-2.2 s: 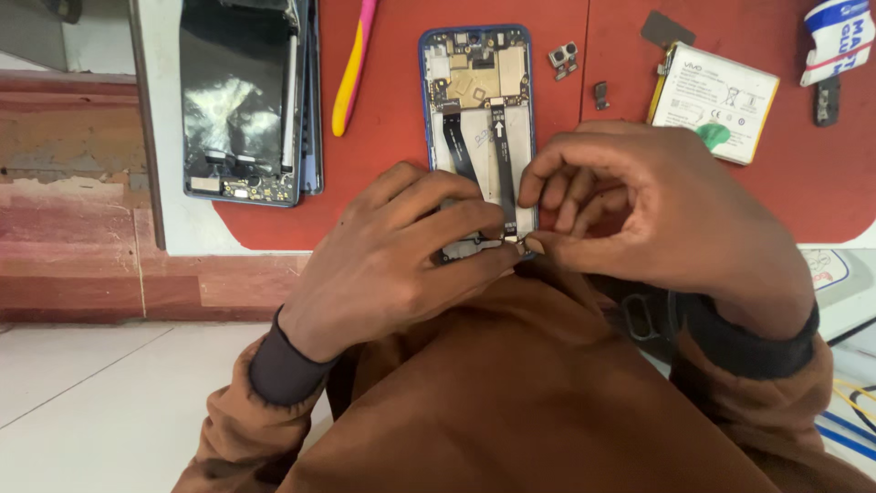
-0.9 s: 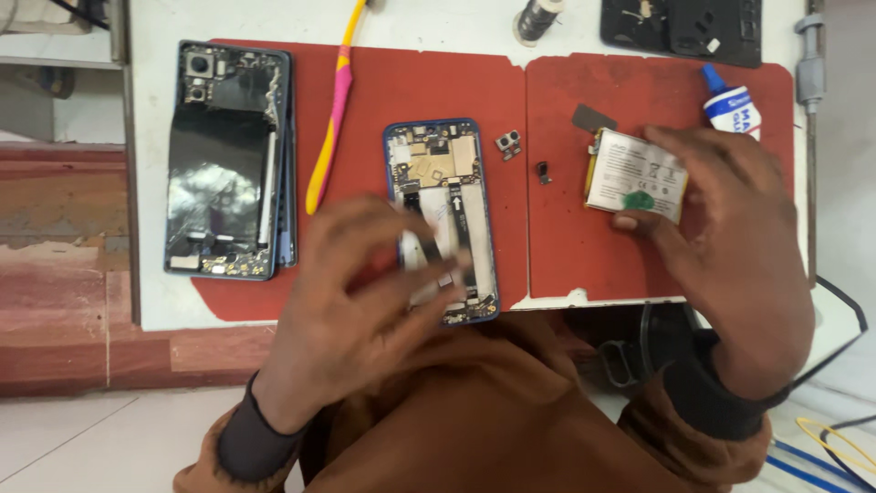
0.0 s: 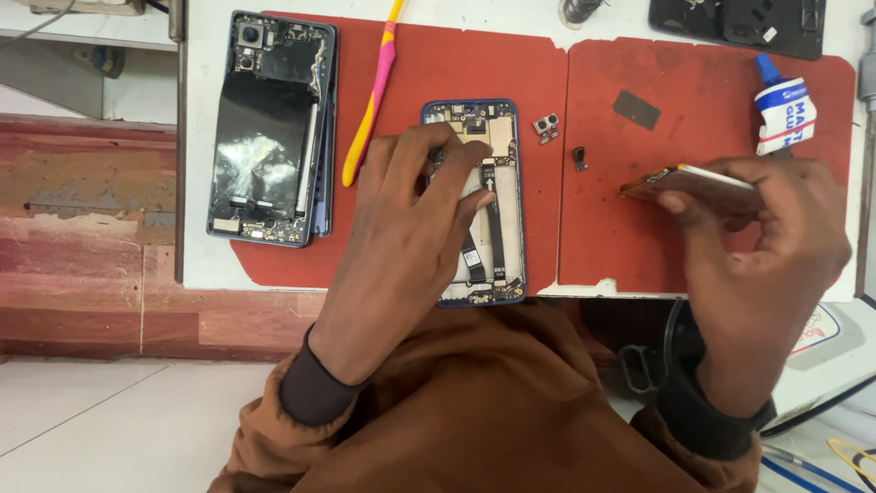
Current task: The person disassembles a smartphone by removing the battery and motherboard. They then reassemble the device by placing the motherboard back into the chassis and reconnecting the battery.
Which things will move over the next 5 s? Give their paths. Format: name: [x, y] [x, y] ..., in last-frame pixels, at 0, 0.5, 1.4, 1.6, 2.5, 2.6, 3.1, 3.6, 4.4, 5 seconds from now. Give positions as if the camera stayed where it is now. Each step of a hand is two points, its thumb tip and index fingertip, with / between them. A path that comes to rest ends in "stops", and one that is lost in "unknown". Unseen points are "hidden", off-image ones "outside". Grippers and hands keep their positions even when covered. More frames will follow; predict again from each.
white phone battery: [701, 188] [666, 181] [621, 165] [613, 169] [497, 210] [492, 211] [481, 216] [477, 218] [474, 225] [474, 225]
left hand: [486, 201]/[484, 157] [452, 194]/[499, 159] [463, 191]/[495, 180] [449, 226]/[505, 185] [492, 274]/[451, 138] [480, 300]/[449, 147] [478, 320]/[486, 210] [447, 277]/[420, 150] [404, 270]/[423, 131] [462, 286]/[430, 138]
right hand: [665, 196]/[711, 187] [687, 173]/[683, 168] [646, 175]/[668, 141] [638, 174]/[661, 151] [528, 184]/[512, 149] [526, 180]/[507, 140] [520, 179]/[495, 151] [512, 198]/[492, 137] [507, 184]/[502, 94] [622, 124]/[656, 95]

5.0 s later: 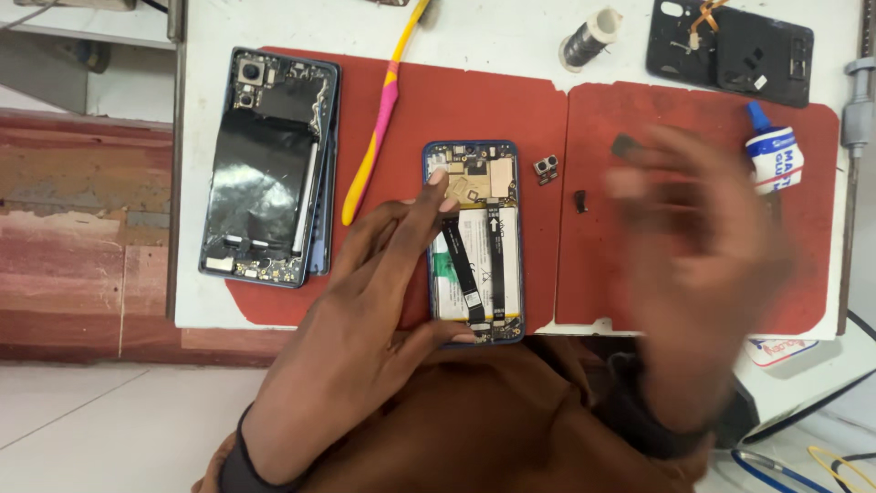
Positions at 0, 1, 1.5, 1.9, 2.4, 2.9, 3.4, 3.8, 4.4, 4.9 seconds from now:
white phone battery: [475, 263] [475, 263] [475, 263] [473, 279] [518, 384] [507, 354] [493, 292] [470, 274] [478, 284] [478, 284]
phone motherboard: [474, 177] [474, 177] [474, 177] [474, 177] [474, 177] [461, 190] [498, 172] [546, 173] [610, 190] [552, 291]
left hand: [463, 333]/[434, 185] [467, 279]/[423, 178] [499, 343]/[441, 205] [493, 347]/[438, 209] [468, 380]/[485, 356] [453, 360]/[478, 307] [488, 327]/[471, 232] [468, 290]/[442, 214] [504, 306]/[551, 268] [534, 370]/[528, 252]
right hand: [625, 181]/[659, 154] [515, 189]/[495, 149] [488, 229]/[474, 190] [499, 222]/[502, 205] [550, 205]/[554, 190] [494, 229]/[480, 149] [540, 228]/[519, 177] [558, 193]/[569, 179] [641, 205]/[625, 223] [583, 318]/[566, 311]

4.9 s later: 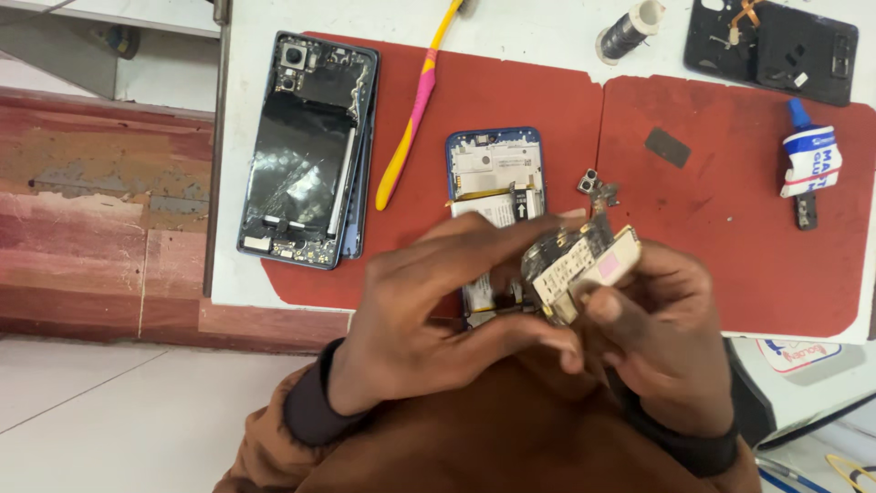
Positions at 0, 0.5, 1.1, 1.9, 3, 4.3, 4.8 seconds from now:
phone motherboard: [580, 260] [547, 117] [590, 124] [495, 176] [503, 199] [496, 204] [509, 208]
dual rear camera module: [589, 181] [589, 181] [590, 184] [592, 188] [598, 182] [595, 220] [580, 175]
left hand: [558, 337]/[559, 222] [546, 247]/[541, 200] [519, 225]/[515, 181] [425, 199]/[482, 91] [473, 194]/[494, 120] [464, 198]/[494, 120] [498, 212]/[514, 120]
right hand: [606, 295]/[588, 290] [567, 230]/[570, 227] [564, 137]/[618, 98] [570, 196]/[603, 162] [589, 198]/[605, 167] [617, 231]/[621, 220] [594, 185]/[612, 156]

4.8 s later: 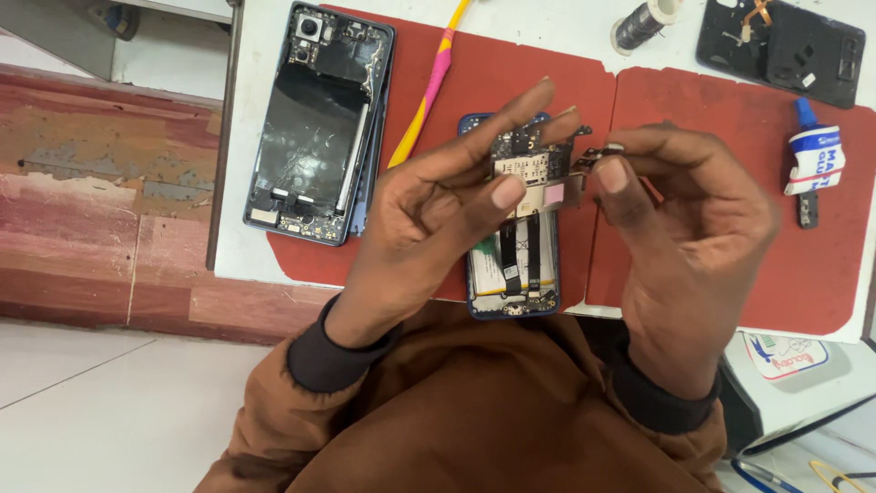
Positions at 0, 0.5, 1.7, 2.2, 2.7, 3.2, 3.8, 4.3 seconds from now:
dual rear camera module: [594, 157] [595, 153] [577, 164] [582, 164] [583, 167] [584, 170] [580, 170] [586, 181]
left hand: [517, 186]/[533, 100] [525, 202]/[528, 107] [528, 198]/[527, 108] [531, 201]/[535, 110] [531, 204]/[538, 115] [538, 201]/[543, 114] [523, 207]/[535, 122] [528, 193]/[529, 110]
right hand: [608, 167]/[626, 139] [602, 170]/[620, 128] [574, 181]/[590, 132] [562, 184]/[581, 138] [569, 194]/[584, 139] [564, 194]/[581, 147] [556, 189]/[586, 119] [579, 201]/[610, 138]

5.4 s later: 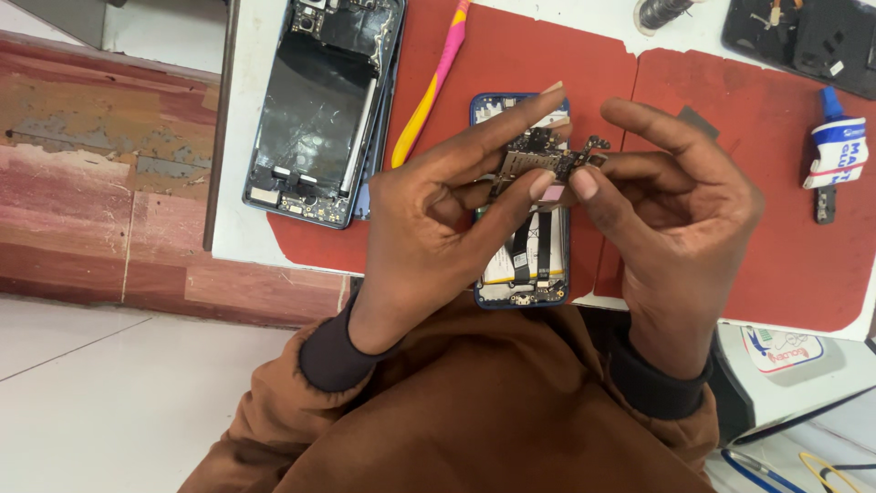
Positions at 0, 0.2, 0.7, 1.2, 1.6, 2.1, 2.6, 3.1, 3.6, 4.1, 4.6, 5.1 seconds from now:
phone motherboard: [542, 167] [542, 168] [548, 166] [540, 172] [536, 165] [538, 171] [546, 178] [542, 185] [539, 162] [531, 144] [540, 166] [547, 176]
dual rear camera module: [593, 159] [593, 160] [593, 158] [586, 164] [587, 164] [592, 167] [598, 173] [596, 176] [586, 148] [562, 121] [584, 150] [601, 169]
small black front camera module: hidden hidden hidden hidden hidden hidden hidden hidden [614, 179] [637, 175] [663, 170] [646, 203]
left hand: [533, 188]/[533, 101] [544, 177]/[542, 95] [541, 193]/[543, 112] [543, 189]/[546, 119] [527, 193]/[526, 113] [538, 195]/[539, 133] [541, 201]/[547, 156] [536, 199]/[542, 144] [520, 171]/[502, 122] [505, 152]/[511, 121] [525, 175]/[501, 78] [537, 217]/[501, 235]
right hand: [579, 178]/[617, 118] [579, 175]/[618, 118] [585, 179]/[616, 109] [576, 183]/[615, 113] [567, 190]/[577, 143] [570, 187]/[577, 161] [585, 186]/[587, 174] [591, 191]/[590, 181] [704, 168]/[704, 150] [615, 184]/[628, 171] [665, 167]/[678, 147] [661, 208]/[673, 195]

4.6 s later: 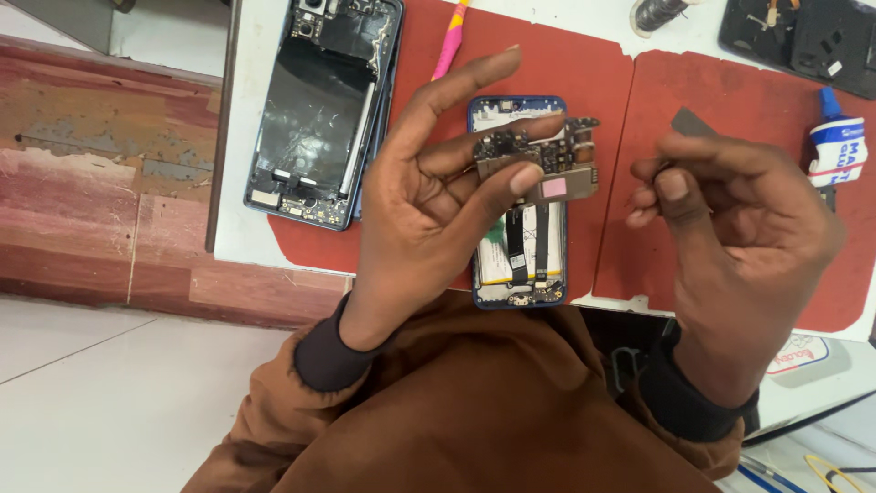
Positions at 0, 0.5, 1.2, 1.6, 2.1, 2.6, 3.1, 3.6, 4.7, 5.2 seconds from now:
phone motherboard: [538, 163] [546, 173] [553, 209] [551, 211] [545, 213] [544, 213] [544, 217] [545, 217] [551, 226] [560, 236]
dual rear camera module: [583, 147] [599, 166] [595, 198] [587, 197] [576, 200] [579, 198] [579, 203] [580, 202] hidden hidden
small black front camera module: [662, 167] [645, 200] [571, 223] [568, 226] [568, 226] [562, 220] [559, 223] [560, 223] [559, 228] [568, 234]
left hand: [523, 172]/[500, 74] [536, 214]/[500, 233] [510, 212]/[541, 212] [506, 222]/[539, 208] [506, 222]/[537, 212] [505, 225]/[527, 212] [509, 225]/[527, 216] [509, 224]/[529, 214] [518, 233]/[529, 223] [532, 239]/[520, 238]
right hand: [664, 164]/[677, 144] [660, 205]/[673, 192] [569, 225]/[607, 210] [568, 230]/[597, 226] [565, 219]/[590, 207] [564, 221]/[589, 212] [555, 220]/[582, 215] [555, 221]/[584, 217] [593, 221]/[583, 221] [577, 227]/[594, 219]

